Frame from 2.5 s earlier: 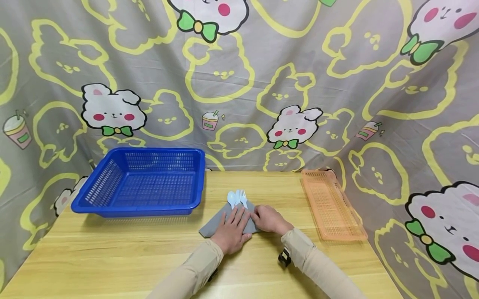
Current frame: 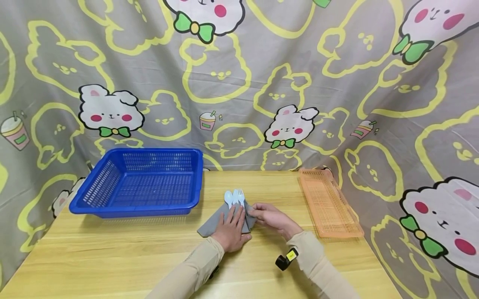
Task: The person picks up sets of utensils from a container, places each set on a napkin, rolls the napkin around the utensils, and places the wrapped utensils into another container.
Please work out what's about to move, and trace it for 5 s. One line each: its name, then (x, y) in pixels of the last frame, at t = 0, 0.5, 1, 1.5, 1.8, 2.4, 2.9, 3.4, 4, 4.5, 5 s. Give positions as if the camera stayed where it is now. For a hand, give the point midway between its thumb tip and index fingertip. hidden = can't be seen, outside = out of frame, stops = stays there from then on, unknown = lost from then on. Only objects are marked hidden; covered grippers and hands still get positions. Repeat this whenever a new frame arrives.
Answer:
left hand: (248, 225) (246, 226) (240, 223) (237, 223) (234, 227) (234, 227) unknown
right hand: (247, 215) (239, 218) (237, 225) (228, 235) (230, 232) (243, 231) (243, 226) (242, 216) (242, 203) (240, 201) (233, 202)

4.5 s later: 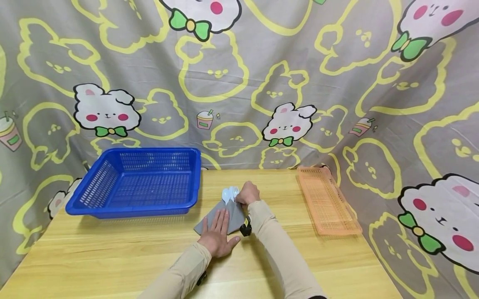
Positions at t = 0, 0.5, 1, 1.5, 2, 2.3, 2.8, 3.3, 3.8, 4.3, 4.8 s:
gray cloth napkin: (225, 218) (225, 217) (224, 217) (225, 216) (224, 216) (225, 216) (230, 216) (235, 215) stops
right hand: (239, 200) (232, 201) (233, 214) (232, 215) (232, 214) (232, 215) (233, 217) (240, 215) (241, 219) (240, 225) (239, 220)

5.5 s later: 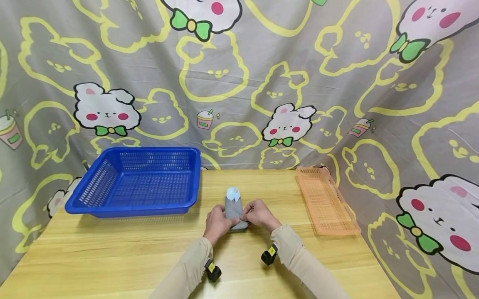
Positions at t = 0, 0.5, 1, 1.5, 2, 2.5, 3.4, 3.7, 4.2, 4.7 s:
gray cloth napkin: (235, 214) (234, 212) (233, 203) (231, 202) (233, 202) (231, 200) (227, 195) (231, 196) (229, 195) (225, 191)
light blue plastic utensil set: (233, 196) (232, 192) (230, 177) (229, 171) (231, 170) (226, 168) (226, 166) (232, 166) (233, 164) (229, 160)
left hand: (232, 216) (232, 216) (237, 203) (234, 200) (235, 201) (232, 201) (232, 195) (235, 196) (234, 196) (228, 194)
right hand: (242, 220) (241, 218) (242, 208) (244, 212) (248, 214) (249, 206) (238, 200) (239, 199) (237, 197) (232, 192)

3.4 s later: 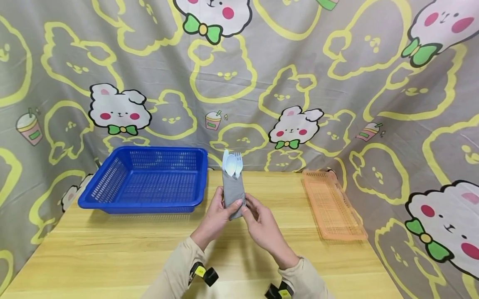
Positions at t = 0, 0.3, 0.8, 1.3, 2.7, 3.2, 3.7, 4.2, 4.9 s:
gray cloth napkin: (234, 194) (237, 196) (235, 195) (231, 190) (189, 172) (190, 183) (190, 187) stops
light blue plastic utensil set: (233, 166) (239, 166) (239, 165) (236, 160) (191, 152) (194, 166) (193, 173) stops
left hand: (238, 195) (241, 196) (240, 196) (234, 194) (186, 174) (187, 189) (184, 194) stops
right hand: (244, 200) (245, 199) (243, 197) (238, 192) (244, 202) (252, 216) (262, 218) (270, 215) (272, 215)

